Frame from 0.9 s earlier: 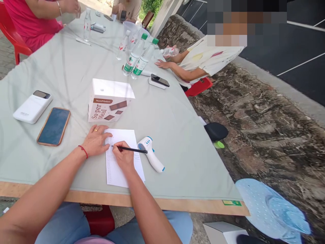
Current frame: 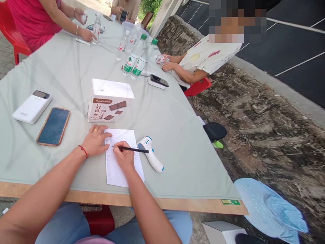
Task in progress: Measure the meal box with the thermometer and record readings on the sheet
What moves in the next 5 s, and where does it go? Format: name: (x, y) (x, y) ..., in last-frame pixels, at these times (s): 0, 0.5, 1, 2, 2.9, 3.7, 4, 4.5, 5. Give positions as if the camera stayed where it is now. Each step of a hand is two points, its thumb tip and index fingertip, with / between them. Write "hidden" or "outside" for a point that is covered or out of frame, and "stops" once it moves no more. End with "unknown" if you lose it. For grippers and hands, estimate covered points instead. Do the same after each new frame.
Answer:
white and blue infrared thermometer: (150, 154) (150, 154) (150, 154) (148, 145) (132, 122) (129, 123) (128, 123) (130, 128) (168, 152)
white and brown Super Meal box: (110, 101) (110, 101) (110, 101) (104, 96) (108, 111) (111, 113) (111, 113) (109, 111) (105, 98)
left hand: (108, 144)/(111, 137) (107, 144)/(111, 137) (107, 144)/(111, 137) (101, 111)/(92, 96) (101, 119)/(97, 111) (104, 121)/(99, 113) (104, 121)/(99, 113) (102, 122)/(95, 112) (94, 113)/(88, 105)
right hand: (115, 147)/(115, 148) (115, 147)/(115, 149) (116, 147)/(116, 148) (142, 151)/(146, 145) (118, 125)/(116, 133) unknown

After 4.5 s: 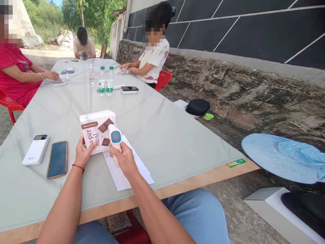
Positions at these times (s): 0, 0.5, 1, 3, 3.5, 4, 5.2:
black pen: (123, 153) (123, 153) (123, 153) (131, 143) (133, 143) (129, 153) (130, 157)
white and blue infrared thermometer: (115, 140) (149, 146) (144, 143) (149, 148) stops
white and brown Super Meal box: (98, 132) (91, 125) (96, 124) stops
left hand: (97, 142)/(90, 136) (89, 137)/(82, 134) (88, 139)/(84, 142) unknown
right hand: (109, 146)/(111, 149) (144, 149)/(143, 156) (139, 151)/(137, 145) (127, 137)/(124, 137) (127, 137)/(123, 135) (118, 157)/(118, 156) (118, 160)/(120, 162)

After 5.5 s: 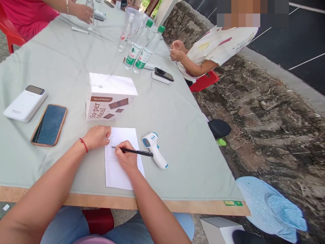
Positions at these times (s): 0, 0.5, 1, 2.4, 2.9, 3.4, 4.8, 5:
black pen: (133, 151) (132, 153) (133, 153) (135, 152) (139, 179) stops
white and blue infrared thermometer: (154, 150) (154, 150) (154, 150) (154, 150) (154, 150) (152, 140) (131, 128) (131, 128)
white and brown Super Meal box: (110, 98) (110, 98) (110, 98) (110, 98) (110, 98) hidden (118, 116) (118, 117)
left hand: (104, 141)/(105, 138) (105, 140)/(105, 139) (107, 143)/(106, 140) (107, 143)/(106, 140) (97, 113)/(83, 101) unknown
right hand: (117, 148)/(119, 151) (116, 149)/(119, 151) (117, 148)/(120, 151) (119, 147)/(121, 150) (136, 141)/(128, 129) (148, 146)/(149, 145) (121, 131)/(117, 135) (120, 131)/(117, 135)

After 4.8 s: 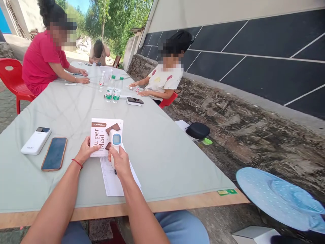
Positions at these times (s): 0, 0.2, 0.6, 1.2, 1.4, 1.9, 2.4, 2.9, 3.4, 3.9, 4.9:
black pen: (115, 171) (115, 171) (115, 171) (115, 171) (115, 171) (115, 171) (124, 160) (132, 149) (116, 150) (110, 156) (110, 158)
white and blue infrared thermometer: (115, 143) (115, 143) (116, 143) (140, 153) (143, 158) (141, 156) (146, 162) stops
white and brown Super Meal box: (106, 137) (106, 137) (106, 138) (94, 126) (98, 125) (101, 126) stops
left hand: (101, 145)/(95, 139) (101, 145)/(95, 139) (103, 147)/(97, 137) (94, 137)/(86, 128) (90, 136)/(82, 128) (95, 144)/(92, 146) (108, 168)/(107, 152) (110, 171)/(108, 151) (102, 156)/(103, 154) (104, 163)/(104, 159) (104, 164)/(105, 159)
right hand: (110, 146)/(109, 151) (110, 147)/(109, 151) (111, 147)/(111, 151) (132, 159)/(128, 165) (133, 170)/(127, 173) (140, 163)/(142, 156) (119, 156)/(116, 150) (128, 149)/(124, 148) (116, 157)/(113, 156) (112, 163)/(112, 165) (112, 164)/(112, 166)

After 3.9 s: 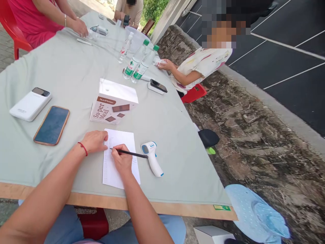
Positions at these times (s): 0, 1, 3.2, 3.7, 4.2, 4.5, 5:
black pen: (129, 152) (127, 153) (114, 157) stops
white and blue infrared thermometer: (152, 158) (152, 158) (149, 151) (148, 135) (131, 128) (131, 128) (128, 129)
white and brown Super Meal box: (114, 102) (114, 102) (116, 107) (113, 121) (116, 120) (118, 120) (119, 122)
left hand: (105, 147)/(105, 142) (104, 147)/(106, 142) (104, 122)/(95, 104) (102, 122)/(99, 117) (107, 126)/(103, 120) stops
right hand: (114, 149)/(114, 151) (114, 150)/(114, 152) (147, 155)/(153, 152) (142, 139)/(133, 142) (127, 129)/(120, 138) (122, 130)/(118, 139) (111, 134)/(114, 136)

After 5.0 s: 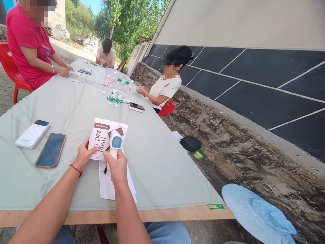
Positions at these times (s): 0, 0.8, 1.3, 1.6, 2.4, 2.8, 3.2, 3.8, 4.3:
black pen: (106, 169) (106, 169) (106, 169) (106, 169) (106, 169) (106, 169) (111, 162) (121, 160) (118, 160)
white and blue infrared thermometer: (115, 144) (118, 144) (125, 145) (152, 161) (148, 162) (138, 158) (140, 164) stops
white and brown Super Meal box: (108, 140) (110, 140) (110, 139) (110, 134) (109, 125) stops
right hand: (105, 151)/(107, 153) (107, 150)/(108, 150) (111, 150)/(112, 150) (135, 164)/(132, 164) (130, 172)/(129, 167) (137, 163)/(139, 157) (120, 160)/(115, 160) (112, 165)/(112, 164) (110, 167)/(111, 169)

